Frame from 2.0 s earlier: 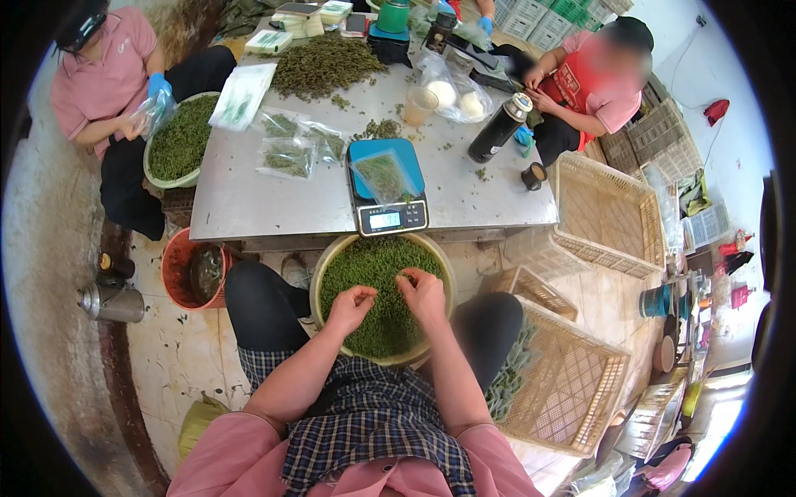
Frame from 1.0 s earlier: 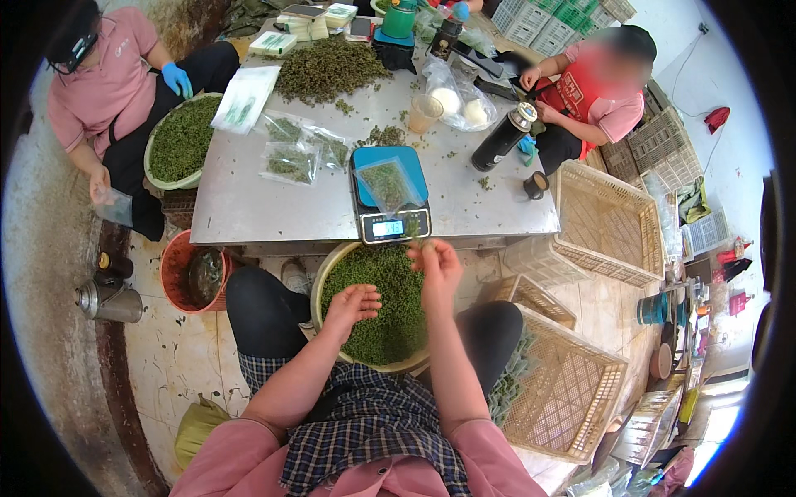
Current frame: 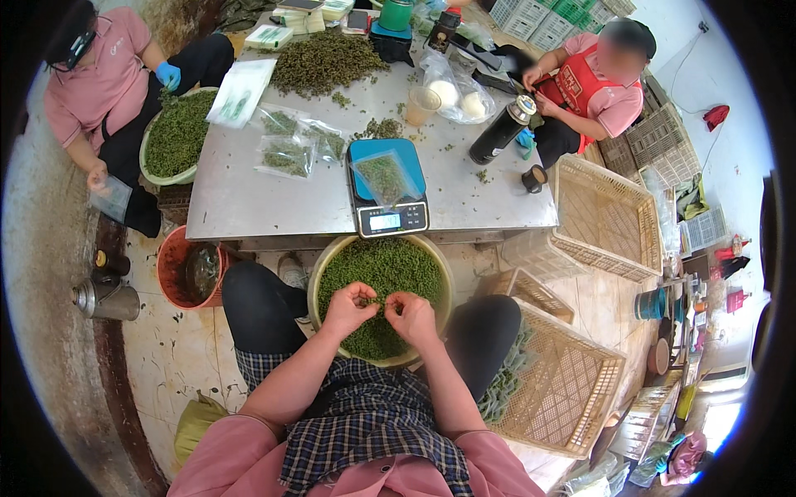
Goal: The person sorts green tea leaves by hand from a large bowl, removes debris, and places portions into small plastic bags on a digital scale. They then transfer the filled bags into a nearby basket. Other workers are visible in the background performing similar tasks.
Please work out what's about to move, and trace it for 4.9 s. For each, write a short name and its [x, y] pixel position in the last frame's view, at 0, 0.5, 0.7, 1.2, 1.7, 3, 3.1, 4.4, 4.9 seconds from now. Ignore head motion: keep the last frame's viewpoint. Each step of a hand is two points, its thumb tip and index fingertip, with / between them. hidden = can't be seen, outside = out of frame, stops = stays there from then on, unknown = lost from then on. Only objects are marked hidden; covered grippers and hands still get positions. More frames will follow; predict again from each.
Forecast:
small clear bag of tea leaves: [386, 178] [386, 178] [386, 178] [386, 178] [386, 178] [386, 178] [386, 178] [382, 184] [378, 317]
left hand: [377, 305]/[373, 297] [374, 300]/[369, 293] [375, 304]/[371, 293] [373, 301]/[373, 289] [374, 304]/[377, 295] [364, 296]/[369, 288] [364, 295]/[368, 288] [360, 272]/[343, 238] [389, 329]/[389, 302]
right hand: [390, 307]/[391, 300] [382, 299]/[383, 292] [385, 286]/[385, 278] [407, 211]/[411, 211] [417, 234]/[418, 226] [399, 239]/[402, 231] [401, 242]/[403, 234] [395, 198]/[392, 187] [387, 334]/[385, 322]

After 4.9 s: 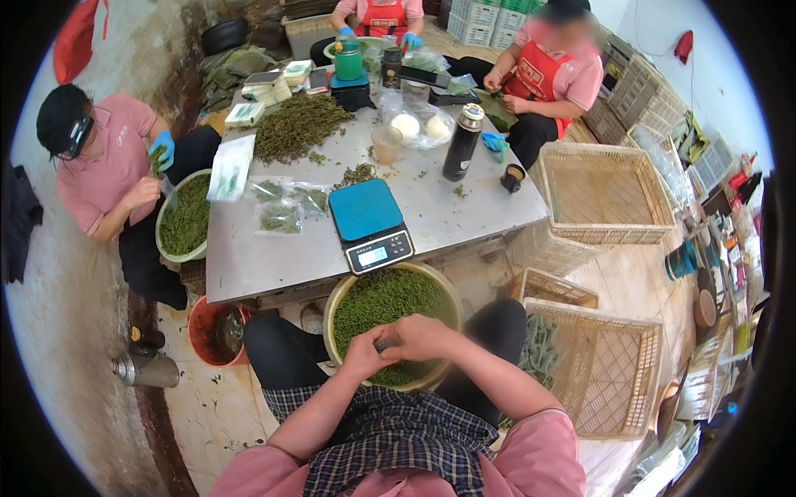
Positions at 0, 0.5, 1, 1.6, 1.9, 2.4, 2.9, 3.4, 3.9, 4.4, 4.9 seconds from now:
small clear bag of tea leaves: [386, 343] [416, 327] [585, 335] hidden hidden hidden hidden hidden hidden hidden hidden
small clear bag of tea leaves: [279, 220] [279, 220] [279, 220] [279, 220] [273, 224] [364, 204] [370, 216] stops
left hand: [399, 352]/[395, 328] [411, 335]/[410, 308] [397, 328]/[400, 314] [283, 247]/[269, 242] [254, 221]/[242, 208] [369, 225]/[376, 221] [376, 324]/[380, 318] [384, 338]/[385, 333] [379, 335]/[379, 331] stops
right hand: [390, 355]/[389, 346] [443, 336]/[452, 302] [588, 342]/[588, 342] [570, 343]/[571, 343] [565, 317]/[567, 311] [405, 354]/[406, 351] [383, 379]/[392, 371] [394, 342]/[400, 333] [402, 286]/[400, 280] [395, 244]/[396, 237] [407, 307]/[406, 297]

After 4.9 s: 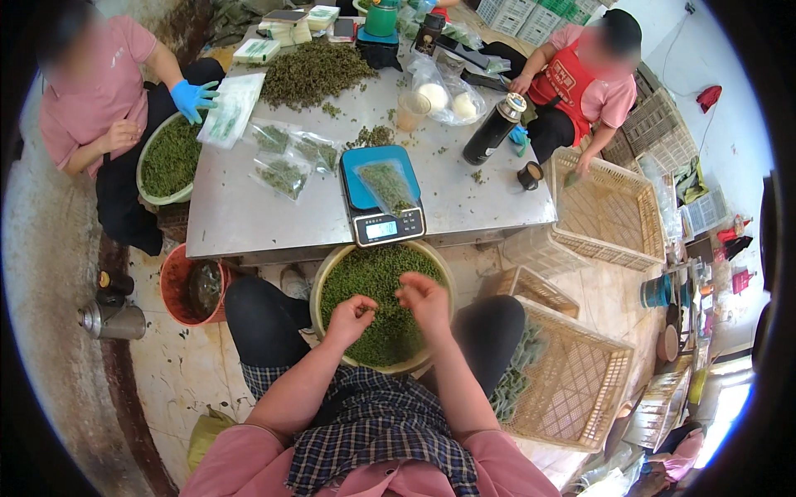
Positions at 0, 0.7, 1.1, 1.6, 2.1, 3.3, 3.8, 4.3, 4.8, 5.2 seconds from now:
small clear bag of tea leaves: [388, 186] [388, 185] [363, 274] [377, 306] [483, 319] hidden hidden hidden hidden hidden
small clear bag of tea leaves: [282, 176] [282, 176] [282, 176] [282, 176] [282, 176] [264, 176] [306, 160] [383, 184] [389, 187] [389, 187]
left hand: [371, 313]/[372, 303] [354, 290]/[353, 275] [380, 285]/[369, 253] [386, 310]/[383, 284] [460, 322]/[470, 302] [239, 174]/[239, 177] [293, 165]/[289, 162] [371, 214]/[381, 202] [338, 286]/[344, 273] [362, 304]/[367, 299]
right hand: [406, 288]/[406, 277] [392, 220]/[391, 212] [384, 279]/[377, 270] [393, 322]/[395, 309] [483, 356]/[501, 334] [566, 305]/[578, 286] [597, 460]/[687, 397] [629, 470]/[693, 452] [382, 345]/[385, 343] [371, 349]/[380, 341]

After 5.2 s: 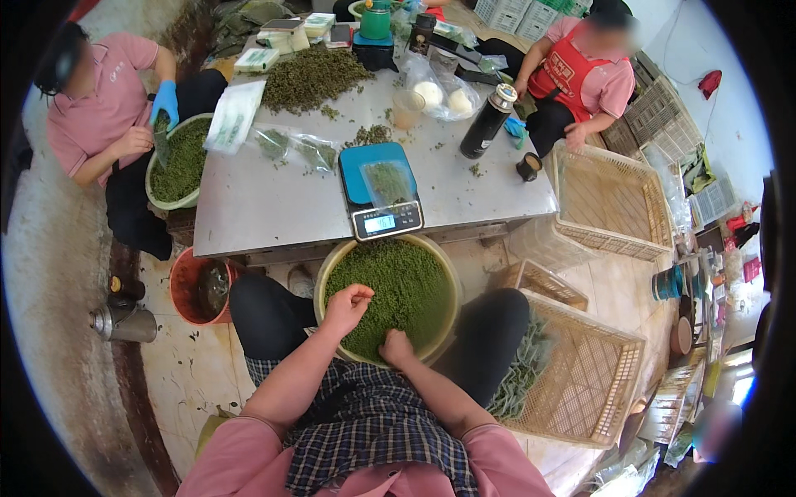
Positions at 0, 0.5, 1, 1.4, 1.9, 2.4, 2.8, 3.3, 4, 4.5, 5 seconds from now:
right hand: [377, 346]/[386, 338] [388, 310]/[388, 304] [402, 207]/[408, 194] [400, 327]/[405, 328] [379, 338]/[381, 335] [416, 235]/[419, 228] [392, 326]/[405, 324] [384, 326]/[385, 320] [413, 217]/[417, 214] [394, 336]/[397, 324] [417, 232]/[422, 222]

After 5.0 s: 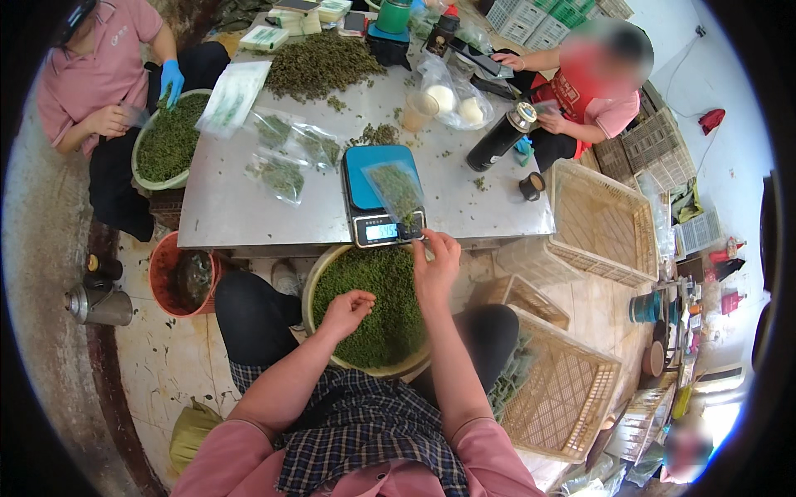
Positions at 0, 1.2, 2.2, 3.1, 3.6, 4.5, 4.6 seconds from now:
left hand: [367, 304]/[372, 299] [372, 306]/[377, 303] [353, 223]/[359, 219] [379, 267]/[384, 264] [390, 292]/[388, 286] [384, 306]/[391, 294] [384, 306]/[391, 294]
right hand: [419, 243]/[426, 233] [421, 259]/[422, 251] [410, 208]/[413, 205] [395, 307]/[397, 296] [393, 298]/[396, 291] [430, 271]/[430, 260] [432, 278]/[431, 266]

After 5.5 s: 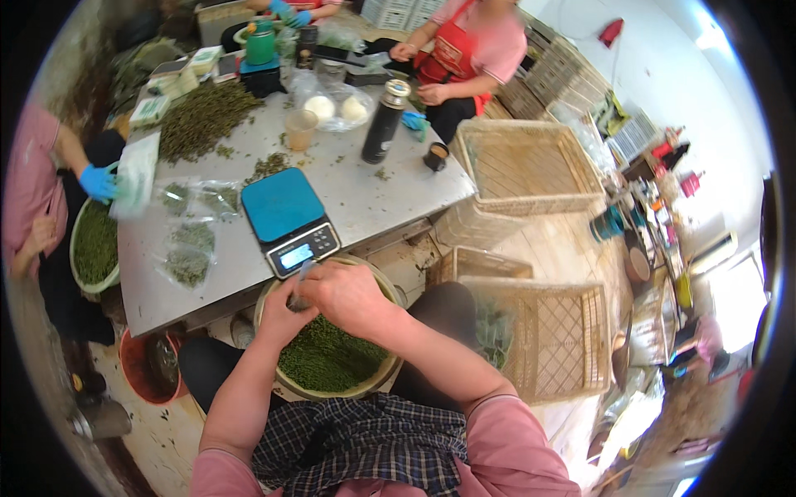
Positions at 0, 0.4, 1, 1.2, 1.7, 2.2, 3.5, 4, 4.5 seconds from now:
small clear bag of tea leaves: [300, 293] [320, 328] [407, 340] [505, 308] hidden hidden hidden hidden hidden
small clear bag of tea leaves: [187, 263] [187, 263] [187, 263] [187, 263] [187, 263] [177, 270] [289, 210] stops
left hand: [319, 307]/[302, 270] [345, 337]/[333, 310] [415, 343]/[419, 311] [403, 318]/[402, 286] [333, 330]/[335, 323] [153, 267]/[149, 269] [313, 317]/[316, 313] [328, 317]/[330, 315] [328, 314]/[329, 311]
right hand: [314, 298]/[307, 287] [336, 348]/[345, 333] [444, 342]/[449, 318] [526, 316]/[528, 313] [499, 308]/[499, 311] [505, 288]/[504, 282] [337, 358]/[339, 350] [342, 299]/[342, 291] [311, 238]/[312, 217]

